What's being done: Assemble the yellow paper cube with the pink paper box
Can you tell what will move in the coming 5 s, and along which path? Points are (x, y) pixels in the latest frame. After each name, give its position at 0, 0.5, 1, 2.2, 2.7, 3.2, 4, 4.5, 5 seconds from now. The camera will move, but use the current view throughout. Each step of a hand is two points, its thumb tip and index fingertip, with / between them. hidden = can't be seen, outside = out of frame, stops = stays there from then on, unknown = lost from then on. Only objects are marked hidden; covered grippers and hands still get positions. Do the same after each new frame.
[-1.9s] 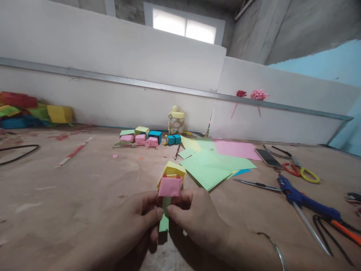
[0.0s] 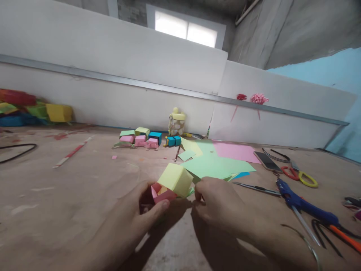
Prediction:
yellow and pink paper box toy with green strips: (171, 185) (164, 184) (166, 189) (169, 192) (167, 192) (167, 195) (166, 191) (166, 192) (165, 194)
right hand: (195, 207)/(199, 209) (183, 209)/(177, 208) (170, 223)/(166, 227) (176, 224)/(169, 229) (170, 235)/(169, 230) (170, 252)/(172, 240) (166, 243)/(172, 229) (167, 231)/(178, 222) (170, 231)/(183, 217)

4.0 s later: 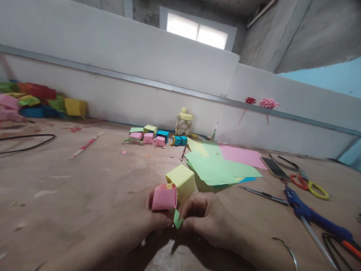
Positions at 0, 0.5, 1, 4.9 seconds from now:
left hand: (172, 220)/(175, 208) (173, 219)/(173, 210) (176, 224)/(179, 208) (181, 192)/(177, 179)
right hand: (174, 238)/(179, 226) (174, 227)/(184, 219) (178, 227)/(190, 215) (190, 208)/(181, 197)

